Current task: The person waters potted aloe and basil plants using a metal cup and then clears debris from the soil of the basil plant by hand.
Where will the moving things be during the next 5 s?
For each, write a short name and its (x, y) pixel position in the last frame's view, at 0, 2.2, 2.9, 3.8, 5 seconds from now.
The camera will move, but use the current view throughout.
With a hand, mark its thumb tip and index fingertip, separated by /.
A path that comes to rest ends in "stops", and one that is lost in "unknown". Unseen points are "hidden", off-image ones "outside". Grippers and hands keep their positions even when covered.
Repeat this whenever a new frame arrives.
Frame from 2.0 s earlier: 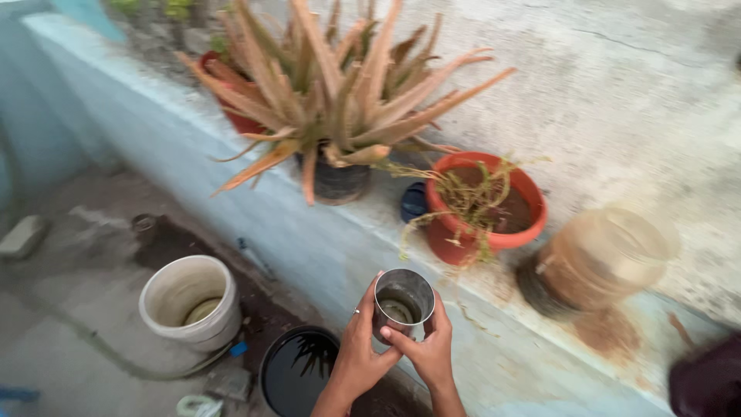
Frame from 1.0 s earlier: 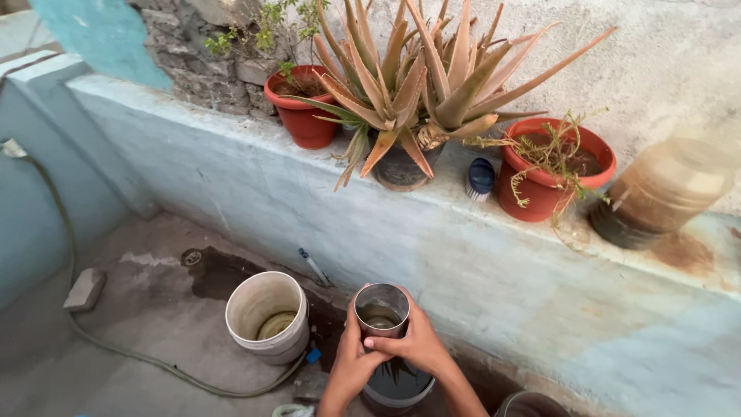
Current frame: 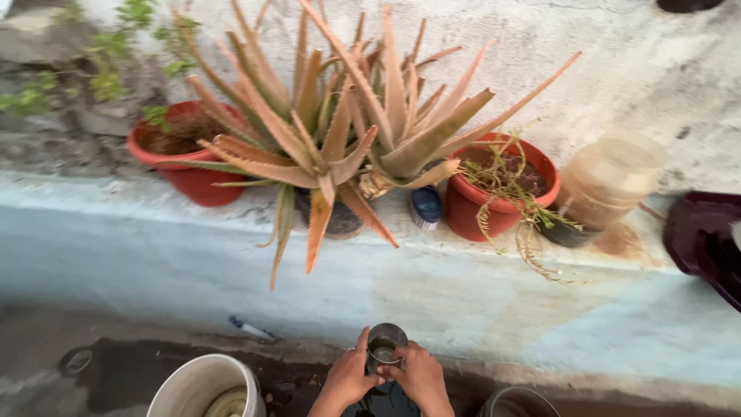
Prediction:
stainless steel cup: (387, 347) (383, 363) (384, 357) (384, 344) (278, 190)
left hand: (381, 381)/(364, 331) (389, 369)/(388, 346) (384, 383)/(379, 344) (385, 365)/(372, 324) (258, 212)/(283, 156)
right hand: (380, 371)/(398, 370) (380, 372)/(390, 368) (390, 380)/(397, 350) (374, 363)/(395, 331) (258, 200)/(301, 171)

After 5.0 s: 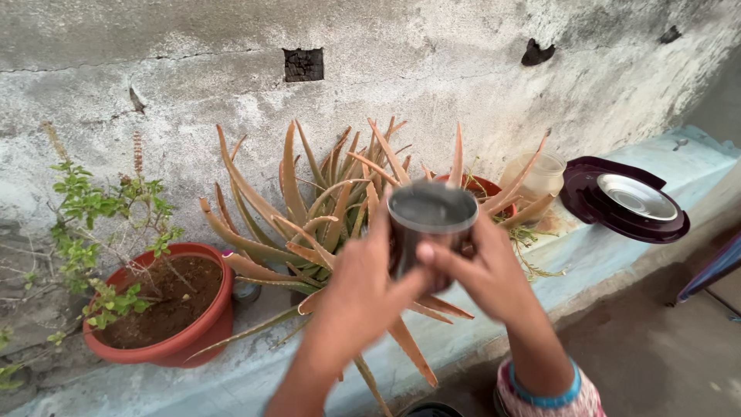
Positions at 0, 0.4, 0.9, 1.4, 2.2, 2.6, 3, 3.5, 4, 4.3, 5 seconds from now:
stainless steel cup: (430, 232) (358, 140) (318, 93) (334, 118) (336, 124) (330, 124) (332, 125) (350, 115) (355, 151) (358, 258) (299, 405)
left hand: (439, 263)/(404, 195) (341, 159)/(329, 127) (299, 101)/(288, 69) (286, 151)/(286, 138) (304, 176)/(299, 182) (304, 174)/(301, 176) (298, 176)/(299, 167) (300, 175)/(302, 172) (302, 161)/(305, 148) (311, 281)/(309, 250) outside/(260, 390)
right hand: (423, 252)/(428, 204) (346, 141)/(363, 111) (298, 79)/(333, 65) (309, 123)/(356, 110) (313, 133)/(358, 109) (312, 141)/(354, 104) (311, 138)/(356, 104) (326, 109)/(373, 87) (351, 146)/(373, 113) (353, 276)/(368, 215) outside/(319, 366)

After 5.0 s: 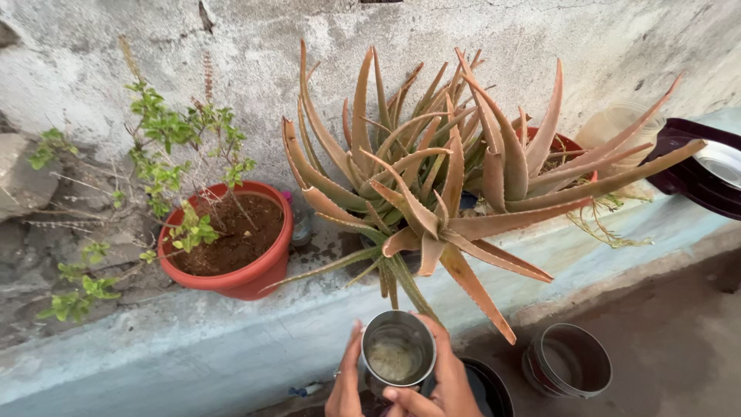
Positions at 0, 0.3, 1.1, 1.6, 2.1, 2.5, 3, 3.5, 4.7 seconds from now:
stainless steel cup: (397, 352) (365, 361) (338, 281) (338, 255) (329, 247) (336, 245) (352, 244) (356, 243) (358, 246)
left hand: (401, 381)/(358, 332) (383, 382)/(337, 342) (358, 287)/(319, 262) (352, 263)/(323, 235) (342, 260)/(314, 225) (348, 261)/(321, 225) (365, 254)/(336, 222) (370, 253)/(340, 223) (371, 262)/(341, 229)
right hand: (391, 388)/(414, 317) (358, 395)/(376, 328) (344, 306)/(365, 265) (341, 279)/(352, 256) (334, 276)/(353, 250) (342, 274)/(360, 247) (366, 269)/(375, 240) (367, 269)/(385, 234) (367, 277)/(371, 257)

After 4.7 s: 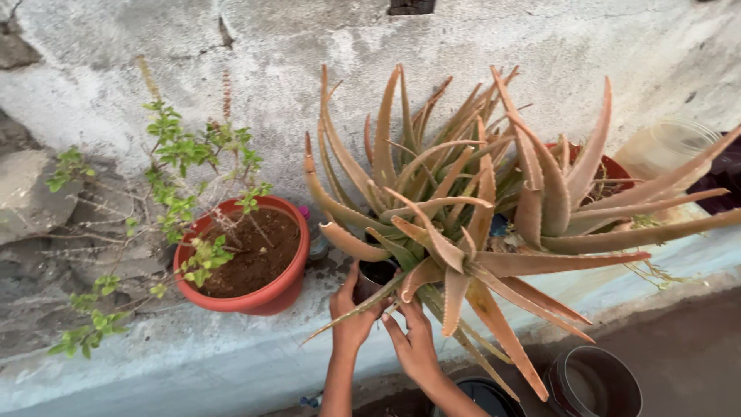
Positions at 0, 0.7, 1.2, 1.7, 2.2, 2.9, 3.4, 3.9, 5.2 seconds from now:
stainless steel cup: (375, 281) (363, 281) (362, 280) (364, 280) (370, 280) (361, 300) (355, 332) (370, 340) outside
left hand: (389, 300)/(358, 262) (379, 299)/(352, 255) (378, 299)/(350, 256) (378, 299)/(352, 256) (387, 293)/(353, 256) (383, 310)/(345, 280) (374, 344)/(334, 313) (382, 360)/(351, 315) outside/(469, 396)
right hand: (385, 316)/(390, 294) (372, 321)/(388, 280) (366, 323)/(384, 278) (372, 321)/(388, 284) (380, 317)/(384, 296) (378, 332)/(385, 294) (365, 348)/(365, 314) (369, 362)/(384, 307) outside/(485, 404)

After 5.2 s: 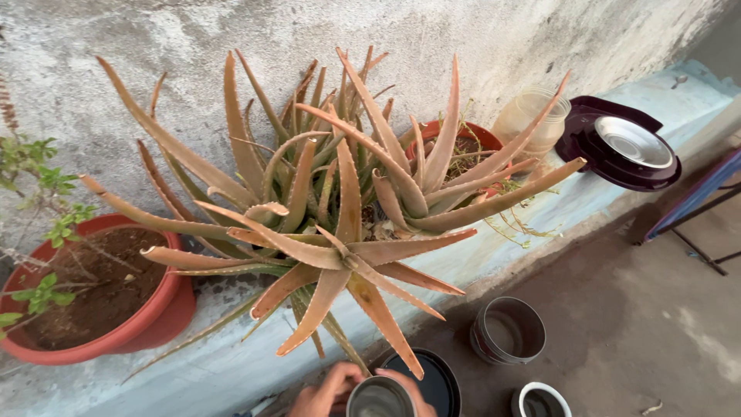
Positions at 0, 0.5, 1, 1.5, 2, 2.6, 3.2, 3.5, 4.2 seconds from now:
stainless steel cup: (380, 401) (427, 407) (461, 406) (494, 357) (494, 327) (420, 272) (403, 255) (405, 254) (453, 276)
left hand: (358, 398)/(356, 374) (417, 414)/(431, 372) outside/(473, 360) (467, 321)/(473, 300) (428, 322)/(433, 310) (370, 314)/(385, 300) (364, 306)/(373, 297) (369, 312)/(379, 299) (429, 322)/(423, 297)
right hand: (383, 402)/(383, 374) (431, 400)/(435, 368) outside/(458, 362) (469, 384)/(502, 319) (471, 354)/(503, 293) (402, 296)/(433, 243) (386, 276)/(427, 230) (386, 274)/(427, 226) (430, 291)/(475, 254)

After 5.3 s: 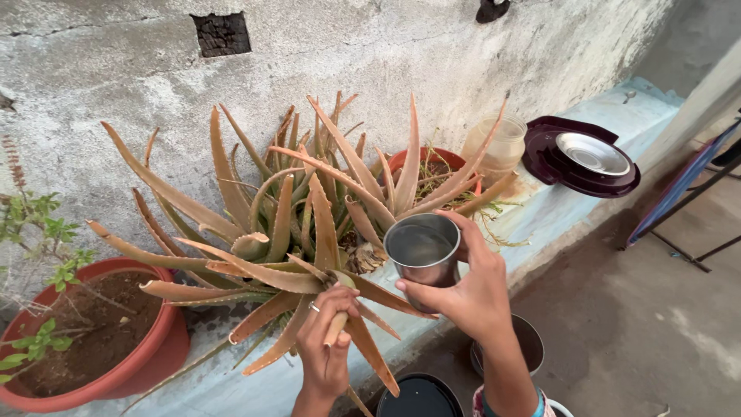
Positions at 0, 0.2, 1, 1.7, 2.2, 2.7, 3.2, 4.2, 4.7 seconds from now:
stainless steel cup: (424, 257) (405, 252) (353, 190) (310, 109) (286, 124) (306, 124) (326, 134) (328, 127) (298, 110)
left hand: (341, 326)/(353, 308) (349, 327)/(356, 307) (372, 308)/(367, 287) (343, 257)/(336, 238) (320, 251)/(301, 229) (324, 259)/(295, 230) (308, 272)/(303, 241) (329, 257)/(304, 231) (316, 267)/(306, 231)
right hand: (399, 283)/(438, 214) (383, 280)/(415, 210) (323, 224)/(363, 134) (276, 130)/(325, 51) (278, 155)/(299, 81) (283, 149)/(317, 84) (313, 164)/(340, 92) (309, 155)/(333, 86) (289, 148)/(306, 78)

